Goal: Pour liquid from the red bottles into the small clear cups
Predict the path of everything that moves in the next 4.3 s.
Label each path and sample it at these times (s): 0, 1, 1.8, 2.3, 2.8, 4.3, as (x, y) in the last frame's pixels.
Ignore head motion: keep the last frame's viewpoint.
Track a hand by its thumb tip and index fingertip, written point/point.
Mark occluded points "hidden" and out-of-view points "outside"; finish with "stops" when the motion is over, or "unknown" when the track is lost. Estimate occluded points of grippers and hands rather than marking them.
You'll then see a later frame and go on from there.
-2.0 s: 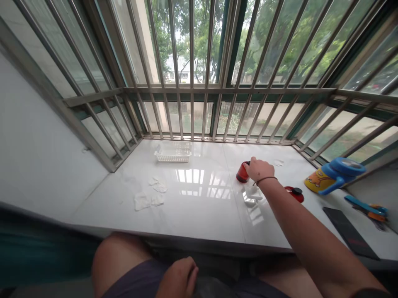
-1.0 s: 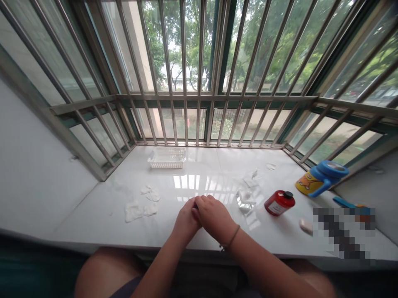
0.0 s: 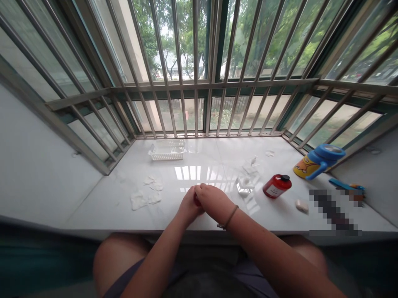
red bottle: (197, 200) (201, 198) (202, 197) (181, 189) (178, 188) (180, 197)
small clear square container: (250, 171) (250, 171) (250, 171) (251, 168) (230, 171) (216, 204)
white pump top with tube: (254, 161) (254, 161) (254, 161) (254, 159) (232, 161) (218, 196)
left hand: (206, 205)/(203, 191) (208, 206)/(204, 190) (209, 203)/(202, 187) (188, 190)/(180, 181) (185, 189)/(177, 180) (184, 204)/(173, 190)
right hand: (201, 200)/(199, 194) (205, 199)/(198, 198) (258, 202)/(258, 201) (253, 157)/(258, 157) (232, 162)/(231, 160) (213, 203)/(219, 190)

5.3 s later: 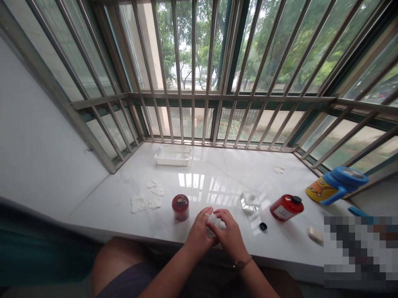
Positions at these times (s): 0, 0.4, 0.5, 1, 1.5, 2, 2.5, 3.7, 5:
white pump top with tube: (216, 221) (213, 222) (212, 222) (215, 217) (215, 217) (217, 218) (216, 216) (241, 213) (237, 216)
left hand: (217, 237)/(215, 211) (219, 239)/(215, 214) (220, 240)/(214, 216) (217, 235)/(210, 209) (219, 237)/(211, 208) (217, 236)/(210, 208) (214, 233)/(209, 206) (221, 240)/(211, 207) (188, 215)/(171, 197)
right hand: (210, 222)/(212, 220) (224, 220)/(220, 212) (230, 220)/(226, 214) (211, 224)/(214, 218) (217, 226)/(218, 207) (213, 228)/(220, 206) (210, 225)/(220, 206) (241, 215)/(247, 207) (226, 231)/(225, 221)

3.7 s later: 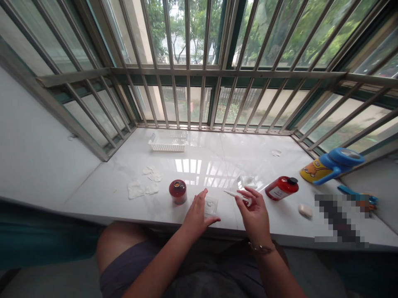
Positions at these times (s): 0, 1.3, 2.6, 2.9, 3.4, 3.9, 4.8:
red bottle: (178, 192) (177, 192) (219, 253) (241, 232) (242, 218) (236, 217) (239, 215)
small clear square container: (211, 208) (208, 208) (208, 208) (208, 208) (210, 208) (206, 219) (211, 229)
left hand: (217, 220)/(208, 191) (185, 199)/(168, 183) (205, 297)/(226, 219) (212, 228)/(204, 190) (213, 222)/(209, 199) (215, 237)/(204, 206) (218, 243)/(208, 210)
right hand: (237, 197)/(243, 189) (222, 212)/(222, 203) outside/(201, 235) (231, 248)/(237, 214) (234, 228)/(246, 207) (235, 224)/(239, 203) (246, 217)/(241, 201)

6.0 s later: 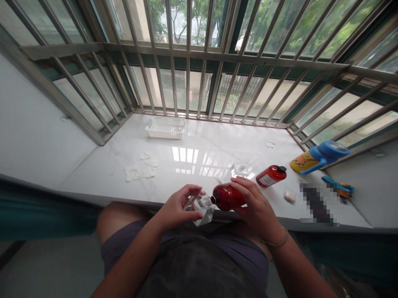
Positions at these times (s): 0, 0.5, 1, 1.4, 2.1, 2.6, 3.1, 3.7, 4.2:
red bottle: (229, 197) (230, 196) (229, 196) (229, 195) (228, 194) (227, 191) (225, 187) stops
small clear square container: (202, 209) (202, 210) (202, 210) (202, 210) (201, 209) (201, 203) (199, 193) stops
left hand: (202, 218)/(201, 191) (202, 218)/(201, 191) (202, 218)/(201, 191) (202, 218)/(201, 192) (201, 217)/(201, 191) (204, 212)/(203, 185) (205, 203)/(198, 181) stops
right hand: (234, 198)/(230, 183) (235, 197)/(230, 183) (235, 196)/(228, 183) (235, 196)/(226, 182) (234, 195)/(225, 182) (232, 192)/(225, 178) (229, 190)/(226, 174) stops

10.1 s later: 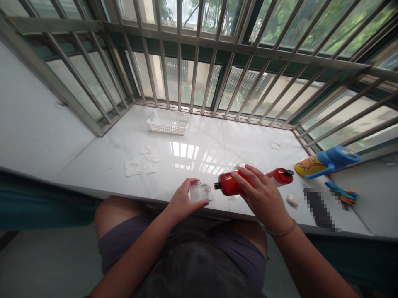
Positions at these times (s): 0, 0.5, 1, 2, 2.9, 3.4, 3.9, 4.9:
right hand: (243, 185)/(232, 174) (243, 184)/(231, 174) (244, 184)/(231, 173) (243, 182)/(231, 174) (244, 182)/(229, 173) (243, 181)/(228, 173) (241, 181)/(226, 174) (238, 181)/(223, 175)

